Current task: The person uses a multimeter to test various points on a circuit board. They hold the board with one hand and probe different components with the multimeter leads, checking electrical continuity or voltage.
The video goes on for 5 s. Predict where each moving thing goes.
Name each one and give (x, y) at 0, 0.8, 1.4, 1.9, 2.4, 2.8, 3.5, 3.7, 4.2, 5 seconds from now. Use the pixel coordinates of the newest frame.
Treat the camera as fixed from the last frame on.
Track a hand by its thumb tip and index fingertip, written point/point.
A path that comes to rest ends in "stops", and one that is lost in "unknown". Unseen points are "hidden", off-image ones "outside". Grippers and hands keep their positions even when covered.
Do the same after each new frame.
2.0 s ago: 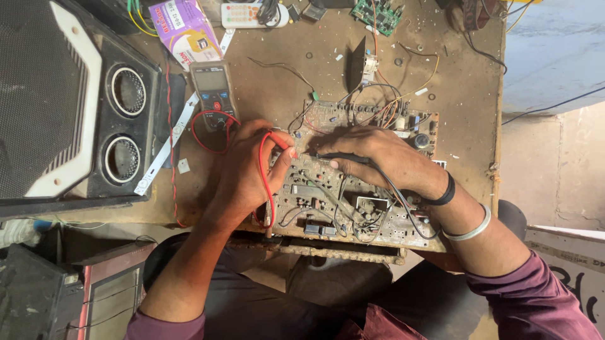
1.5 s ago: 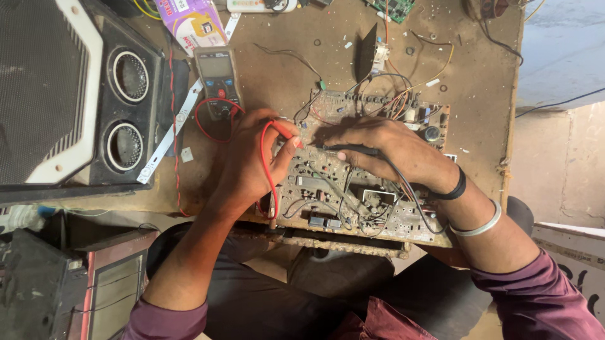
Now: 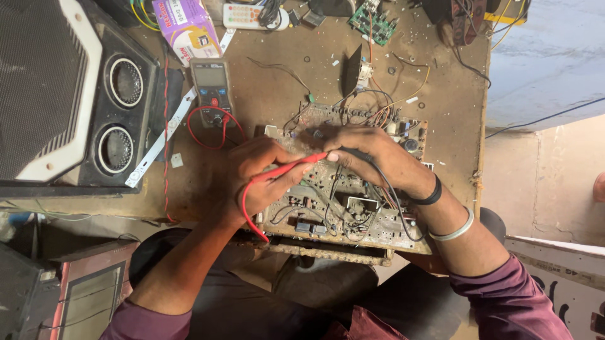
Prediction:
red multimeter probe: (295, 164) (290, 162) (292, 167) (290, 178) (291, 171) (294, 177) (274, 164) (275, 164) (279, 168) (279, 168)
black multimeter probe: (352, 152) (348, 158) (352, 162) (342, 150) (346, 158) (346, 158) (351, 150) (350, 152) (343, 158) (340, 159)
left hand: (304, 168)/(294, 161) (315, 168)/(310, 142) (320, 171)/(314, 161) (312, 173)/(310, 158) (318, 173)/(312, 165) (316, 175)/(317, 163) (289, 164)/(284, 156) (289, 166)/(282, 158) (286, 171)/(284, 164) (286, 170)/(285, 163)
right hand: (330, 159)/(327, 153) (326, 165)/(324, 160) (329, 168)/(324, 161) (326, 158)/(320, 150) (327, 173)/(324, 161) (328, 172)/(326, 159) (331, 152)/(314, 142) (343, 159)/(321, 146) (335, 167)/(315, 157) (330, 169)/(311, 154)

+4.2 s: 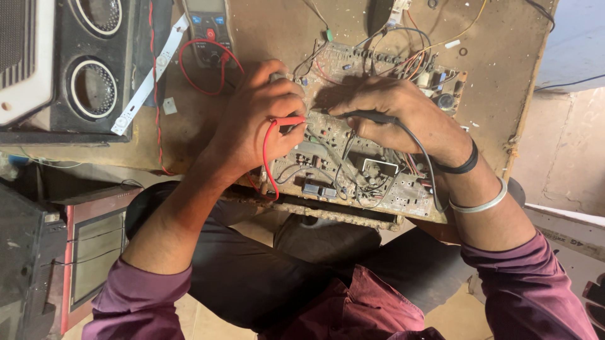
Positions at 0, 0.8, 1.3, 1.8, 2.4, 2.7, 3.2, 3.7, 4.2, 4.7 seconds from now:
red multimeter probe: (290, 121) (290, 121) (291, 122) (291, 122) (293, 122) (293, 122) (295, 122) (293, 123) (293, 120) (301, 129)
black multimeter probe: (367, 115) (364, 116) (366, 117) (368, 118) (368, 118) (369, 117) (371, 116) (379, 108) (415, 58) (376, 44)
left hand: (298, 126)/(296, 117) (297, 125)/(298, 116) (298, 124)/(297, 115) (299, 126)/(299, 117) (300, 128)/(300, 117) (303, 126)/(302, 116) (303, 126)/(303, 118) (303, 125)/(303, 117) (309, 123)/(309, 113) (319, 134)/(317, 124)
right hand: (355, 125)/(333, 111) (350, 127)/(329, 108) (349, 129)/(332, 108) (353, 126)/(336, 110) (353, 127)/(337, 110) (353, 127)/(338, 111) (356, 128)/(339, 110) (354, 117)/(342, 104) (384, 56)/(401, 13) (352, 100)/(364, 26)

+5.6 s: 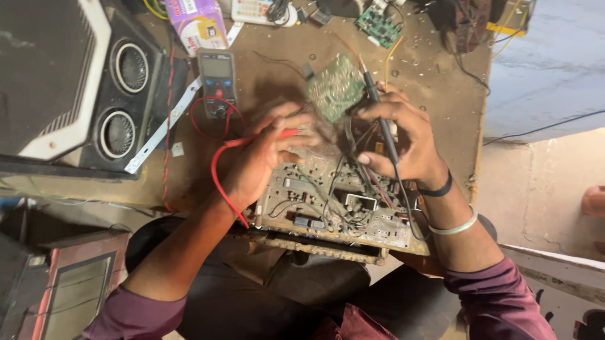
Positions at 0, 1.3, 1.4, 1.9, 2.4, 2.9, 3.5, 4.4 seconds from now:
red multimeter probe: (269, 138) (294, 191) (294, 189) (261, 177) (257, 171) (237, 160) (256, 140) (254, 150)
black multimeter probe: (380, 118) (364, 130) (363, 128) (367, 123) (371, 119) (371, 121) (367, 130) (390, 151)
small green circuit board: (336, 88) (326, 150) (326, 149) (323, 129) (328, 115) (326, 116) (321, 130) (301, 134)
left hand: (277, 124)/(296, 110) (300, 153)/(313, 132) (298, 154)/(313, 128) (299, 161)/(279, 89) (273, 121)/(268, 131) (262, 119)/(256, 109) (277, 121)/(280, 86) (281, 122)/(297, 113)
right hand: (361, 156)/(364, 117) (344, 147)/(348, 130) (344, 147)/(347, 130) (348, 135)/(354, 121) (357, 124)/(356, 114) (353, 127)/(355, 116) (347, 136)/(348, 125) (353, 136)/(349, 122)

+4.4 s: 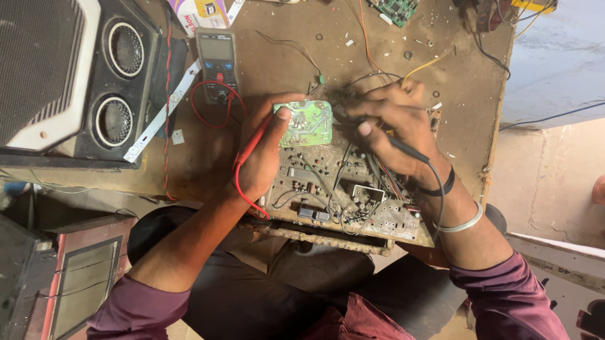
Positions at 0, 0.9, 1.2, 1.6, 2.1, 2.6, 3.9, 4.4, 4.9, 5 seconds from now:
black multimeter probe: (397, 144) (375, 149) (379, 145) (378, 147) (382, 141) (382, 154) (382, 153) (385, 148) (385, 149) (382, 155)
right hand: (359, 127)/(355, 112) (351, 142)/(340, 126) (350, 140)/(343, 122) (353, 138)/(345, 123) (353, 136)/(347, 117) (344, 141)/(347, 133) (345, 138)/(342, 130) (347, 138)/(345, 130) (348, 137)/(347, 128) (345, 138)/(343, 132)

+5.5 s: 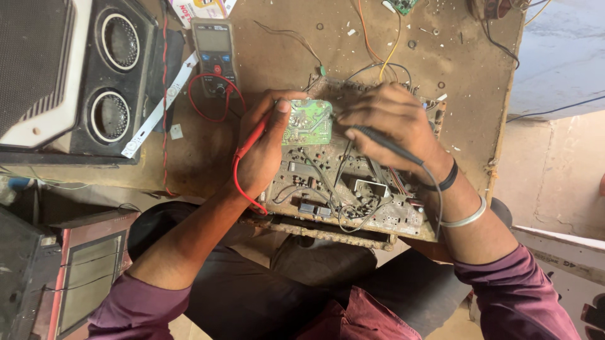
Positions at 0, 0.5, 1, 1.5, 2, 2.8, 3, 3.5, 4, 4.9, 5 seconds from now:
red multimeter probe: (252, 138) (250, 139) (280, 148) (279, 149) (286, 157) (283, 137) (297, 140) (275, 134) (276, 129) (284, 145) (285, 145)
black multimeter probe: (388, 144) (391, 138) (380, 146) (385, 145) (383, 143) (409, 123) (412, 117) (408, 108) (360, 134) (423, 105) (421, 114)
small green circuit board: (305, 123) (304, 124) (321, 142) (320, 148) (318, 159) (347, 119) (349, 103) (332, 100) (325, 129) (315, 105) (315, 104)
left hand: (285, 102)/(302, 99) (285, 103)/(301, 102) (312, 124)/(324, 119) (312, 125)/(321, 119) (318, 130)/(321, 124) (310, 96)/(312, 84) (325, 116)/(321, 73) (316, 99)/(323, 65) (315, 106)/(320, 105) (332, 146)/(308, 77) (332, 146)/(309, 79)
right hand: (347, 132)/(346, 123) (350, 126)/(350, 116) (336, 142)/(343, 124) (338, 152)/(340, 135) (340, 158)/(339, 145) (360, 119)/(358, 112) (365, 106)/(356, 99) (374, 90)/(363, 73) (335, 159)/(336, 109) (424, 87)/(372, 89) (417, 100)/(361, 114)

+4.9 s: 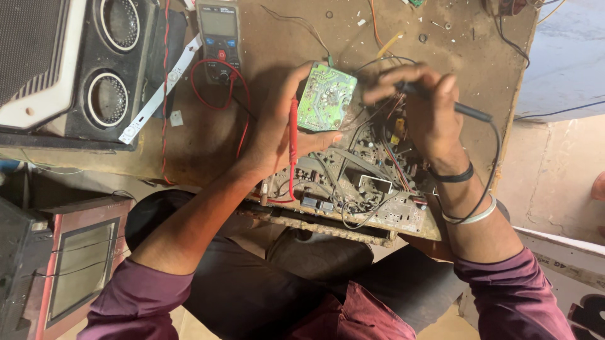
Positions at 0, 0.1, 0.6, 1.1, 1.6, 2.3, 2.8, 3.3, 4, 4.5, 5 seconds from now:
red multimeter probe: (293, 137) (294, 137) (300, 142) (302, 139) (304, 142) (298, 136) (294, 135) (298, 135) (296, 136) (283, 147) (264, 148)
black multimeter probe: (442, 102) (440, 111) (414, 129) (423, 124) (415, 128) (415, 126) (422, 133) (417, 136) (414, 140) (416, 138) (386, 133)
small green circuit board: (327, 97) (327, 96) (329, 103) (326, 102) (328, 107) (322, 100) (323, 98) (324, 99) (322, 100) (315, 98) (291, 105)
left hand: (342, 140)/(322, 67) (343, 140)/(322, 70) (338, 141)/(322, 72) (342, 138)/(317, 73) (336, 140)/(320, 75) (340, 137)/(313, 74) (342, 138)/(314, 75) (344, 138)/(318, 75) (342, 138)/(316, 73) (334, 139)/(308, 73) (319, 141)/(285, 87)
right hand: (446, 84)/(389, 83) (437, 97)/(375, 109) (362, 135)/(359, 129) (371, 122)/(362, 119) (362, 131)/(357, 124) (361, 129)/(361, 116) (368, 125)/(368, 121) (363, 129)/(361, 123) (362, 136)/(358, 131) (366, 144)/(356, 130) (350, 144)/(342, 132)

